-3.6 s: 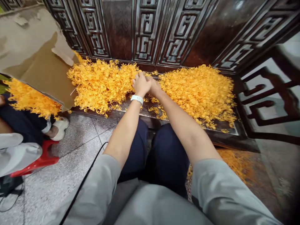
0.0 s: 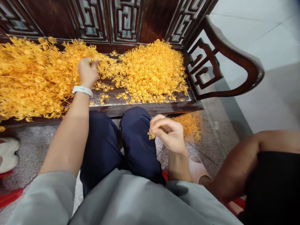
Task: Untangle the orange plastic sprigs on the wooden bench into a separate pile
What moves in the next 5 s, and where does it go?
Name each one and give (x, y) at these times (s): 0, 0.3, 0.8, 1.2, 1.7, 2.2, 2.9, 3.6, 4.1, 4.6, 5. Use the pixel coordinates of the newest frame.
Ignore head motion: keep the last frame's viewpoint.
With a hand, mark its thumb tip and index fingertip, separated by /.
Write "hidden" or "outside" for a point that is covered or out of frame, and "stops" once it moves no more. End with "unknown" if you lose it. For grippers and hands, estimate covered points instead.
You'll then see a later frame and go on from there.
orange plastic sprig: (104, 66) (107, 64) (123, 75) (128, 84) (118, 41) (115, 71) (133, 97) (137, 105) (162, 135) (153, 138) (155, 134)
left hand: (97, 58)/(95, 68) (107, 50)/(103, 65) (119, 64)/(121, 66) (123, 65)/(127, 68) (108, 39)/(106, 55) (117, 59)/(115, 66) (128, 77)/(134, 80) (142, 84)/(143, 88) (165, 117)/(148, 116) (163, 109)/(155, 116) (160, 104)/(152, 110)
right hand: (150, 132)/(151, 132) (157, 71)/(156, 71) (141, 61)/(137, 65) (141, 87)/(140, 104) (108, 150)/(120, 154) (158, 64)/(163, 61) (141, 88)/(142, 100) (148, 116)/(150, 127) (164, 142)/(164, 152) (154, 142)/(159, 154) (185, 136)/(184, 144)

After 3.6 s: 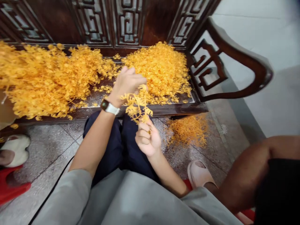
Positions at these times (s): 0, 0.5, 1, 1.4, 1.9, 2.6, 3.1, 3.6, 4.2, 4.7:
orange plastic sprig: (137, 106) (162, 136) (153, 139) (155, 135) (152, 108) (132, 90) (143, 95) (152, 101) (141, 102) (140, 104)
left hand: (143, 85)/(144, 89) (165, 118)/(149, 117) (162, 110)/(155, 118) (160, 105)/(152, 111) (139, 89)/(142, 95) (127, 79)/(130, 80) (142, 89)/(130, 94) (148, 98)/(136, 105) (132, 78)/(115, 89) (134, 77)/(113, 79)
right hand: (148, 117)/(150, 128) (165, 143)/(165, 153) (154, 143)/(160, 155) (186, 138)/(185, 146) (238, 99)/(222, 111) (139, 76)/(132, 80) (153, 83)/(148, 74) (155, 86)/(163, 87) (151, 112)/(152, 116) (156, 120)/(154, 128)

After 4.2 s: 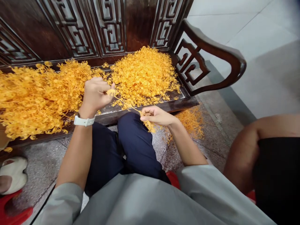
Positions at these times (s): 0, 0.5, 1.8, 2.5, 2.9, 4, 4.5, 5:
orange plastic sprig: (130, 108) (131, 109) (146, 140) (165, 132) hidden hidden hidden hidden
orange plastic sprig: hidden hidden (113, 87) (133, 97) (146, 110) (131, 106) (133, 102) (102, 76)
left hand: (118, 87)/(103, 100) (120, 85)/(101, 90) (107, 63)/(108, 83) (130, 75)/(133, 84) (147, 84)/(148, 94) (138, 77)/(133, 85) (139, 76)/(133, 82) (98, 67)/(100, 70)
right hand: (142, 116)/(144, 119) (147, 122)/(148, 130) (162, 155)/(158, 156) (163, 130)/(164, 131) (160, 108)/(153, 106) (150, 80)/(146, 80) (137, 93)/(137, 103) (113, 149)/(126, 151)

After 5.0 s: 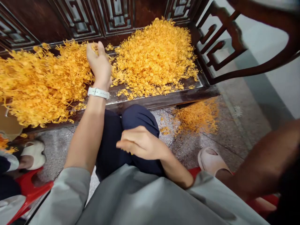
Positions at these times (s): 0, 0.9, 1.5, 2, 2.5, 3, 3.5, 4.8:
orange plastic sprig: (104, 59) (151, 84) (138, 100) (152, 117) (181, 80) (184, 85) (215, 94) hidden
left hand: (99, 47)/(102, 52) (150, 48)/(145, 68) (149, 53)/(135, 80) unknown
right hand: (118, 147)/(132, 148) (159, 67)/(157, 76) (144, 69)/(143, 86) (164, 80)/(159, 95) (207, 59)/(190, 74) (236, 47)/(199, 62) (244, 72)/(219, 86) (196, 122)/(192, 127)

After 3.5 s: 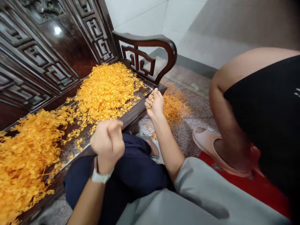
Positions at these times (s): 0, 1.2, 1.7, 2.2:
left hand: (118, 123)/(123, 128) (106, 102)/(94, 93) (117, 108)/(115, 102) (129, 121)/(138, 114)
right hand: (154, 79)/(151, 91) (165, 118)/(165, 124) (150, 137)/(152, 132) (155, 126)/(157, 125)

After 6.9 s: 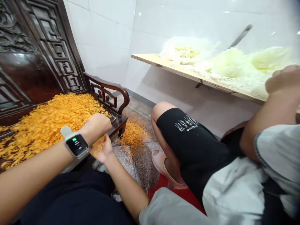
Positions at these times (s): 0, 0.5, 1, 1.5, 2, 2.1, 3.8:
orange plastic sprig: (98, 146) (103, 148) (109, 153) (104, 155) (95, 134) (94, 135) (71, 157)
left hand: (108, 130)/(104, 135) (100, 138)/(99, 142) (99, 155)/(101, 158) (97, 150)/(99, 151) (78, 136)/(77, 138) (77, 136)/(76, 138) (90, 151)/(92, 157)
right hand: (102, 129)/(92, 135) (104, 126)/(106, 132) unknown

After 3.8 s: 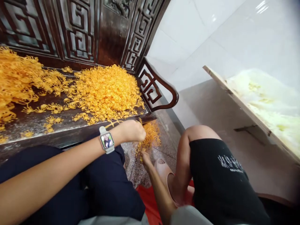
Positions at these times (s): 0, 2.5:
orange plastic sprig: (123, 123) (106, 81)
left hand: (140, 129)/(138, 134) (109, 75)/(100, 83)

